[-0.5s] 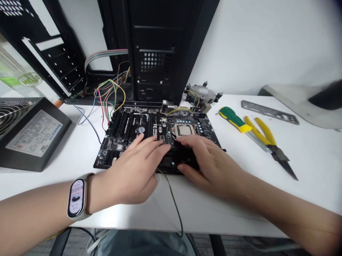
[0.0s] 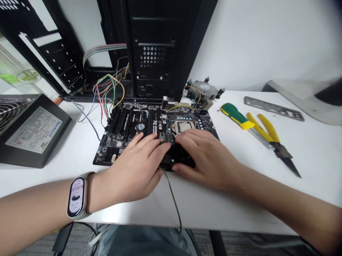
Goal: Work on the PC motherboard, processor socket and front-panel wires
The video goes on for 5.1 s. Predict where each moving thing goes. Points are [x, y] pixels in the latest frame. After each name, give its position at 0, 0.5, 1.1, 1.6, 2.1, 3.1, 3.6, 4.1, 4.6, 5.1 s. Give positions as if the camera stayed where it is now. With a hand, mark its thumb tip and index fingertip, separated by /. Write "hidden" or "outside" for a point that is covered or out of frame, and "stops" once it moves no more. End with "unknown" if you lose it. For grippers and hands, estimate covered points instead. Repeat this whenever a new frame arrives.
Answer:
metal socket retention plate with lever: [185, 129] [184, 128] [185, 127] [184, 128] [184, 127] [197, 121] [198, 121] [204, 122] [211, 124] hidden
left hand: [159, 166]/[168, 146] [158, 165]/[169, 144] [158, 164]/[166, 141] [158, 163]/[164, 139] [157, 164]/[165, 140] [158, 163]/[165, 142] stops
right hand: [170, 162]/[178, 153] [173, 164]/[178, 156] [181, 159]/[181, 151] [182, 157]/[182, 151] [182, 150]/[180, 151] [201, 125]/[204, 113] [199, 127]/[204, 113] [214, 121]/[215, 97] [210, 119]/[210, 103] [189, 134]/[180, 122]

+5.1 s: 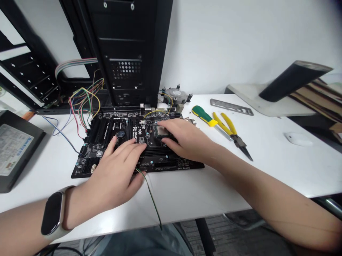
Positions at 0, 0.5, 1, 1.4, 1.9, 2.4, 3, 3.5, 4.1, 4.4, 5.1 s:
square silver processor: [162, 132] [163, 131] [162, 133] [165, 131] [206, 103] [194, 123] hidden hidden hidden hidden hidden
left hand: [140, 167]/[145, 147] [140, 167]/[145, 147] [140, 168]/[146, 148] [140, 168]/[146, 149] [140, 168]/[146, 149] [139, 168]/[146, 148] [110, 142]/[116, 116] [111, 131]/[116, 138] [112, 135]/[115, 139] stops
right hand: [164, 137]/[157, 126] [163, 139]/[157, 128] [162, 141]/[156, 130] [165, 135]/[156, 128] [206, 104]/[202, 99] [195, 117]/[190, 118] [197, 121]/[187, 122] [190, 103]/[182, 105] [127, 133]/[121, 137] stops

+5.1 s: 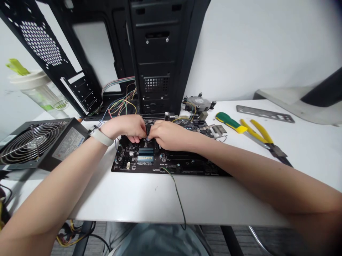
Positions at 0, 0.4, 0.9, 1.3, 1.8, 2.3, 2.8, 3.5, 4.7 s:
silver coin cell battery: [148, 138] [149, 137] [148, 137] [147, 137] [146, 137] [151, 121] [243, 110] hidden hidden
left hand: [143, 138]/[145, 140] [145, 139]/[144, 141] [144, 139]/[144, 142] [143, 140]/[144, 143] [140, 141]/[145, 142] [147, 139]/[143, 143] [150, 139]/[142, 142] [150, 137]/[142, 141] [159, 170]/[175, 151]
right hand: [156, 137]/[147, 140] [156, 136]/[149, 141] [154, 135]/[149, 140] [154, 136]/[148, 140] [148, 139]/[148, 139] [154, 118]/[154, 121] [242, 112]/[240, 112] [227, 133]/[225, 138] [219, 145]/[225, 152]

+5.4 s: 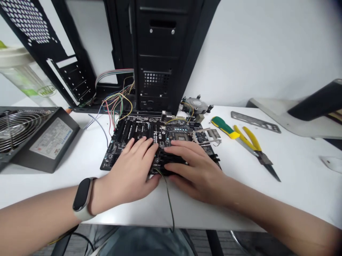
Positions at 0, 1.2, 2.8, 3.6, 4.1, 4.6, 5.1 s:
loose green wire: [170, 201] [175, 199] outside stops
right hand: [172, 172]/[166, 168] [157, 160]/[154, 170] [271, 95]/[276, 84] [166, 131]/[167, 131] [161, 124]/[160, 129] [160, 122]/[162, 128] [160, 122]/[161, 126]

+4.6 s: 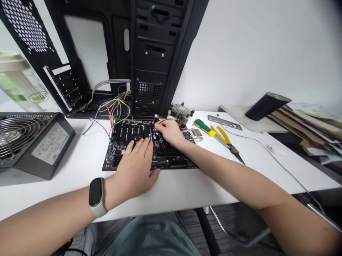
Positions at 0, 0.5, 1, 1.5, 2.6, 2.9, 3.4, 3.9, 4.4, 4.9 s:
multicolored cooler fan cable: [166, 119] [167, 119] [167, 115] [198, 91] [198, 104] stops
right hand: [154, 125]/[156, 130] [154, 124]/[155, 128] [156, 117]/[157, 122] [212, 96]/[208, 96] [208, 119]/[206, 122] [201, 134]/[216, 146] [193, 145]/[215, 150] [194, 146]/[214, 154] [193, 145]/[213, 154] [195, 150]/[214, 153]

